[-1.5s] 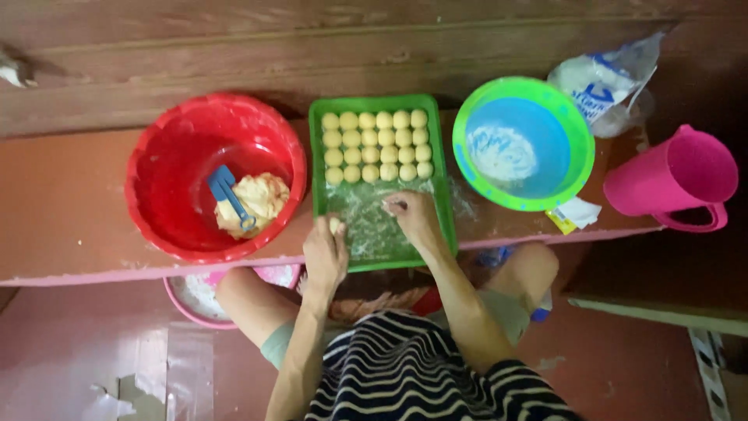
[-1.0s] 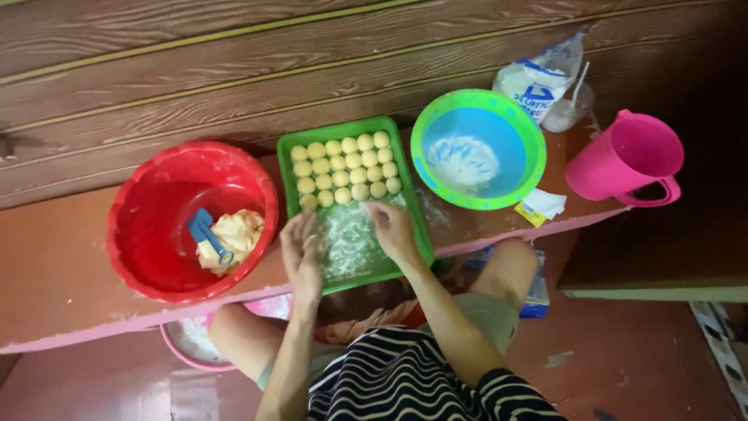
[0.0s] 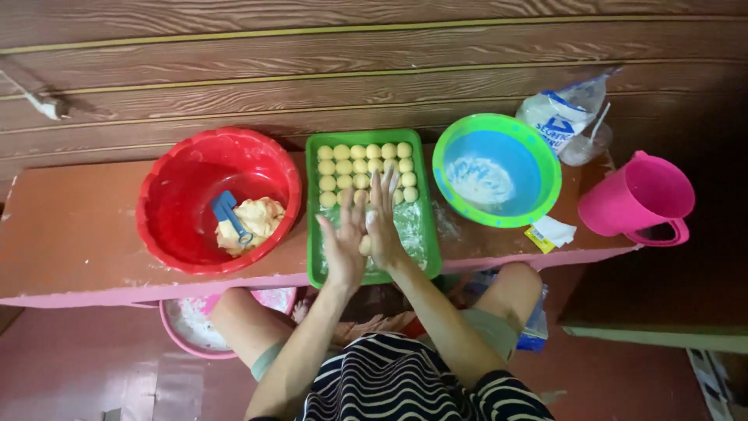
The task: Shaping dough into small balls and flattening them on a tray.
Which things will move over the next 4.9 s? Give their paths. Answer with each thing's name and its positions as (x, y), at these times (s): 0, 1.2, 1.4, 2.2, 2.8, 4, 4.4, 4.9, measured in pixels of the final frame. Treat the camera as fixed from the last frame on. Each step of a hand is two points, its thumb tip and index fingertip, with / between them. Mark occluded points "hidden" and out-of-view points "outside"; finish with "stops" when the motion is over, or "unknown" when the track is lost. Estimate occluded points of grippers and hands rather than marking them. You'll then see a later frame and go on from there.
left hand: (317, 218)/(347, 186) (324, 206)/(342, 176) (321, 214)/(344, 185) (295, 204)/(339, 173) (307, 216)/(369, 198) (290, 207)/(334, 173) (326, 256)/(340, 207) (295, 202)/(356, 192)
right hand: (368, 215)/(374, 170) (368, 228)/(374, 175) (360, 232)/(369, 178) (350, 238)/(354, 185) (353, 228)/(350, 177) (330, 255)/(320, 198) (341, 228)/(342, 176) (343, 220)/(344, 169)

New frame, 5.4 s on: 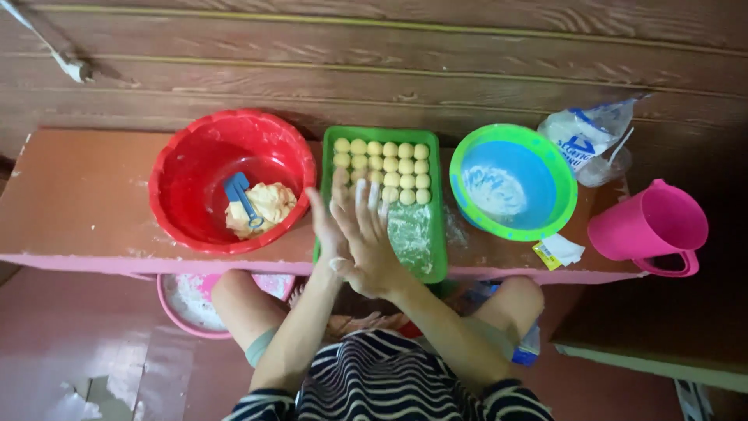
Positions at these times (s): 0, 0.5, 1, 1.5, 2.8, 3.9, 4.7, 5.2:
small pale yellow dough piece: (377, 230) (380, 221) (382, 215) hidden hidden (385, 244) (384, 245) (391, 227)
left hand: (296, 195)/(338, 164) (310, 189)/(369, 185) (304, 193)/(351, 159) (354, 237)/(350, 232) (346, 237)/(345, 243) (348, 237)/(347, 233) (352, 237)/(352, 236) (352, 237)/(351, 238)
right hand: (331, 253)/(334, 193) (342, 222)/(345, 174) (405, 188)/(374, 183) (382, 240)/(376, 227) (348, 205)/(348, 172) (383, 191)/(376, 187) (388, 248)/(390, 244) (391, 225)/(407, 239)

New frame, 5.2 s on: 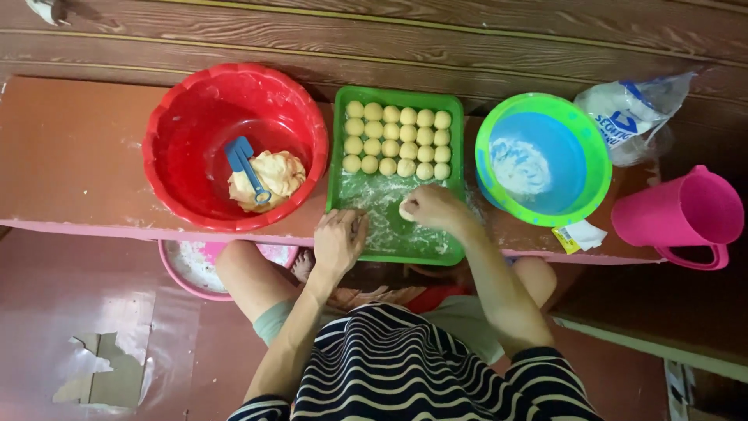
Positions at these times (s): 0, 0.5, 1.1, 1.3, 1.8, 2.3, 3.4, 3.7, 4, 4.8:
small pale yellow dough piece: (408, 209) (418, 196) (418, 190) (417, 189) (421, 192) (418, 195) (416, 194) (413, 188) (412, 190) (414, 197)
right hand: (406, 205)/(423, 221) (427, 199)/(428, 204) (404, 211)/(416, 195) (406, 213)/(413, 196) (399, 212)/(404, 196) (422, 213)/(421, 193) (412, 217)/(408, 213) (409, 217)/(406, 199) (411, 221)/(408, 199) (431, 213)/(423, 201)

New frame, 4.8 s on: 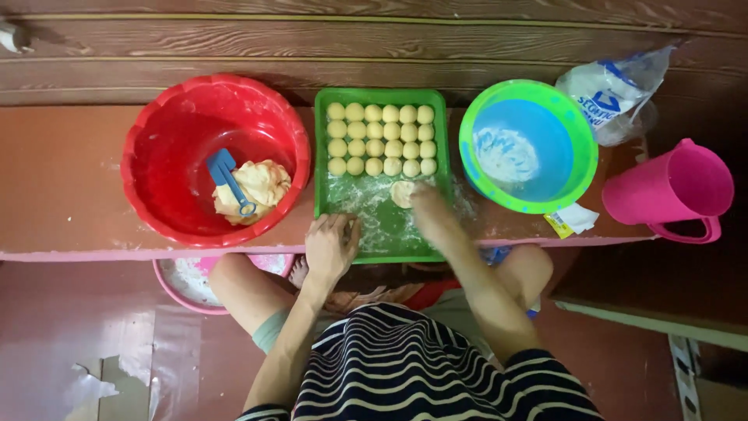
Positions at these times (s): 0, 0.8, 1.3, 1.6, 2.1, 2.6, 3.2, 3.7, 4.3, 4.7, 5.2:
small pale yellow dough piece: (403, 194) (402, 192) (410, 196) (411, 194) (413, 196) (411, 195) (409, 194) (401, 194) (403, 193) (399, 195) (374, 203)
left hand: (356, 220)/(355, 219) (356, 222)/(354, 222) (398, 244)/(409, 199) (415, 251)/(418, 204) (418, 250)/(423, 203) (431, 245)/(426, 199) (386, 234)/(382, 216) (374, 235)/(367, 223) (375, 235)/(369, 222) (372, 235)/(367, 222) (359, 228)/(357, 225)
right hand: (421, 210)/(412, 198) (406, 218)/(401, 203) (441, 206)/(430, 191) (444, 205)/(435, 183) (445, 206)/(434, 187) (448, 204)/(436, 187) (415, 218)/(409, 199) (395, 212)/(395, 205) (386, 217)/(385, 197) (395, 212)/(399, 205) (389, 194)/(389, 188)

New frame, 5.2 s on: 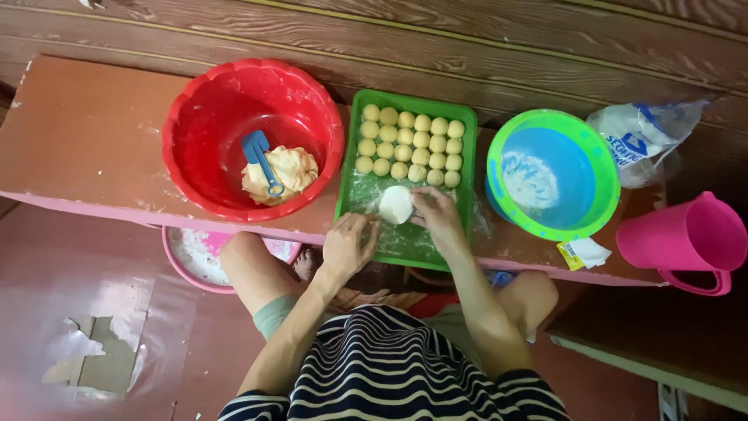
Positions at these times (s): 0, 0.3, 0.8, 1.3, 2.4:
small pale yellow dough piece: (396, 205) (375, 217) (371, 216) hidden hidden
left hand: (378, 226)/(377, 222) (354, 222)/(362, 229) (356, 219)/(358, 231) stops
right hand: (412, 198)/(412, 193) (399, 230)/(384, 225) (390, 241)/(383, 239) (378, 245)/(376, 236) (370, 221)/(373, 235)

